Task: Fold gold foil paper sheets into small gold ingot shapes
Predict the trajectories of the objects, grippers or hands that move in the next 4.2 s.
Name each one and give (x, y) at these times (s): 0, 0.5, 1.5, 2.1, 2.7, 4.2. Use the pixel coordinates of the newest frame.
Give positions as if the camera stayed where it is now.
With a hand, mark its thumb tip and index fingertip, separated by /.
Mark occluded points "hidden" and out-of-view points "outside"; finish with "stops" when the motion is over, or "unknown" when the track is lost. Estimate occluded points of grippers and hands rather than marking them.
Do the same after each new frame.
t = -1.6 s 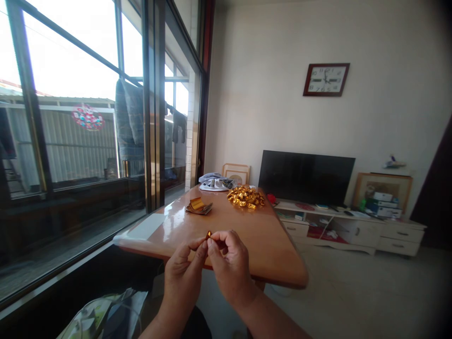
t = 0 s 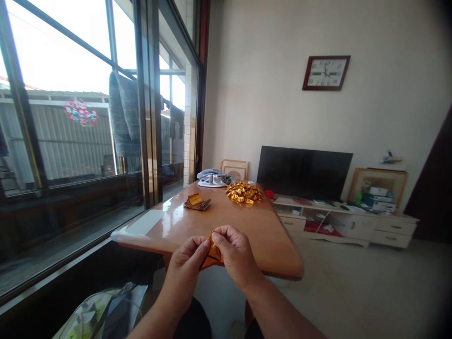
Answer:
left hand: (211, 244)/(213, 246) (211, 245)/(214, 245) (206, 254)/(203, 238) (207, 248)/(209, 254) (205, 247)/(206, 247) (205, 248)/(204, 245)
right hand: (215, 235)/(214, 240) (218, 233)/(216, 243) (227, 229)/(228, 237) (227, 230)/(224, 237) (224, 237)/(223, 233) (223, 247)/(221, 244)

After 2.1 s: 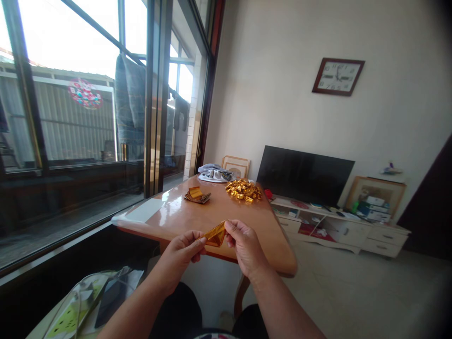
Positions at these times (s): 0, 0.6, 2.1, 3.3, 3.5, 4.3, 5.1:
folded gold foil paper ingot: (215, 234) (213, 234) (211, 238) (208, 229) (207, 227) (208, 226) (209, 229)
left hand: (208, 238)/(208, 244) (206, 238)/(206, 237) (205, 239)/(204, 235) (201, 235)/(200, 223) (202, 235)/(200, 221) (202, 234)/(201, 219) (204, 236)/(204, 225)
right hand: (228, 223)/(224, 229) (225, 229)/(224, 226) (222, 239)/(220, 236) (220, 236)/(215, 224) (221, 235)/(216, 220) (221, 236)/(216, 217) (221, 236)/(215, 222)

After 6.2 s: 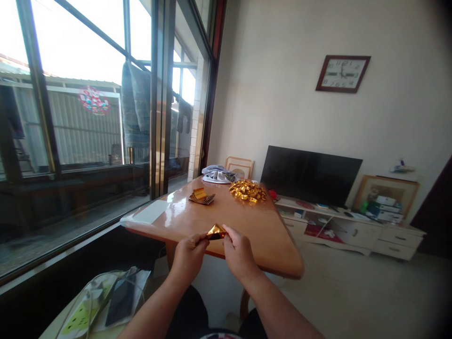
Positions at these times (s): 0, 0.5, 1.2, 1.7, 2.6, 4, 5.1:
left hand: (209, 240)/(212, 235) (207, 240)/(211, 235) (207, 240)/(210, 234) (206, 239)/(208, 234) (209, 241)/(211, 249) (216, 240)/(214, 230) (213, 243)/(212, 226)
right hand: (227, 237)/(221, 225) (227, 237)/(226, 238) (228, 238)/(223, 235) (217, 246)/(215, 230) (221, 241)/(218, 227) (220, 243)/(220, 230) (227, 231)/(220, 231)

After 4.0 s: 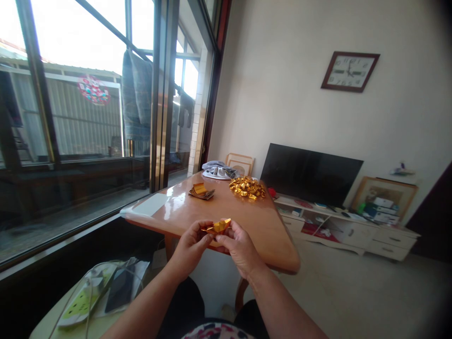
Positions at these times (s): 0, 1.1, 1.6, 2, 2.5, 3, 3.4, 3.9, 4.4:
folded gold foil paper ingot: (219, 228) (218, 229) (220, 228) (220, 227) (228, 211) (237, 205) (236, 201) (234, 199) (232, 197)
left hand: (215, 234)/(213, 224) (212, 237)/(211, 221) (211, 229)/(212, 222) (213, 233)/(211, 219) (218, 211)/(220, 205) (228, 202)/(231, 204) (229, 200)/(228, 206) (227, 198)/(229, 199) (225, 199)/(227, 199)
right hand: (218, 237)/(219, 224) (226, 226)/(219, 226) (225, 228)/(225, 218) unknown

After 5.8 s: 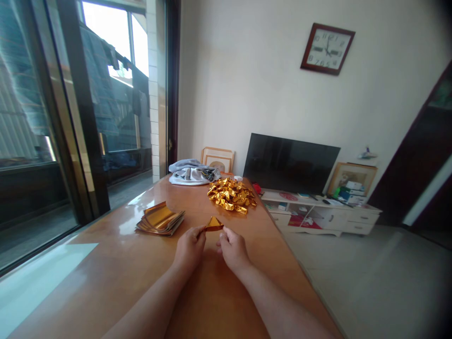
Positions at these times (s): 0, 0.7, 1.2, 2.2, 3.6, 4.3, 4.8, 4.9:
left hand: (204, 232)/(207, 227) (204, 237)/(206, 222) (199, 231)/(198, 219) (212, 231)/(215, 221) (208, 229)/(204, 235) (207, 227)/(204, 228) stops
right hand: (222, 234)/(217, 230) (224, 230)/(222, 236) (228, 229)/(225, 235) (221, 241)/(219, 244) (224, 233)/(224, 238) stops

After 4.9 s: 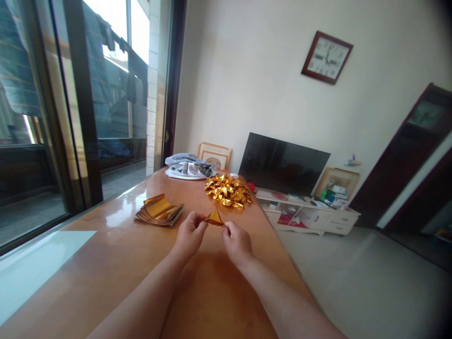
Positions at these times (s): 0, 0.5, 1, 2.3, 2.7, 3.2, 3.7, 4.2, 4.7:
folded gold foil paper ingot: (214, 218) (219, 220) (213, 223) (219, 222) (210, 220) (208, 222) (208, 217) (211, 213) (205, 212)
left hand: (208, 223)/(205, 222) (207, 217)/(207, 213) (214, 223)/(216, 218) (219, 231)/(221, 223) (212, 220)/(212, 218) (206, 218)/(205, 218) (204, 219)/(204, 213) (190, 215)/(191, 214) (198, 214)/(196, 212)
right hand: (226, 230)/(222, 230) (224, 229)/(222, 234) (224, 228)/(222, 232) (225, 225)/(224, 225) (228, 224)/(227, 226) (218, 228)/(217, 235) (219, 225)/(218, 231) (220, 221)/(220, 227) (217, 219)/(217, 226)

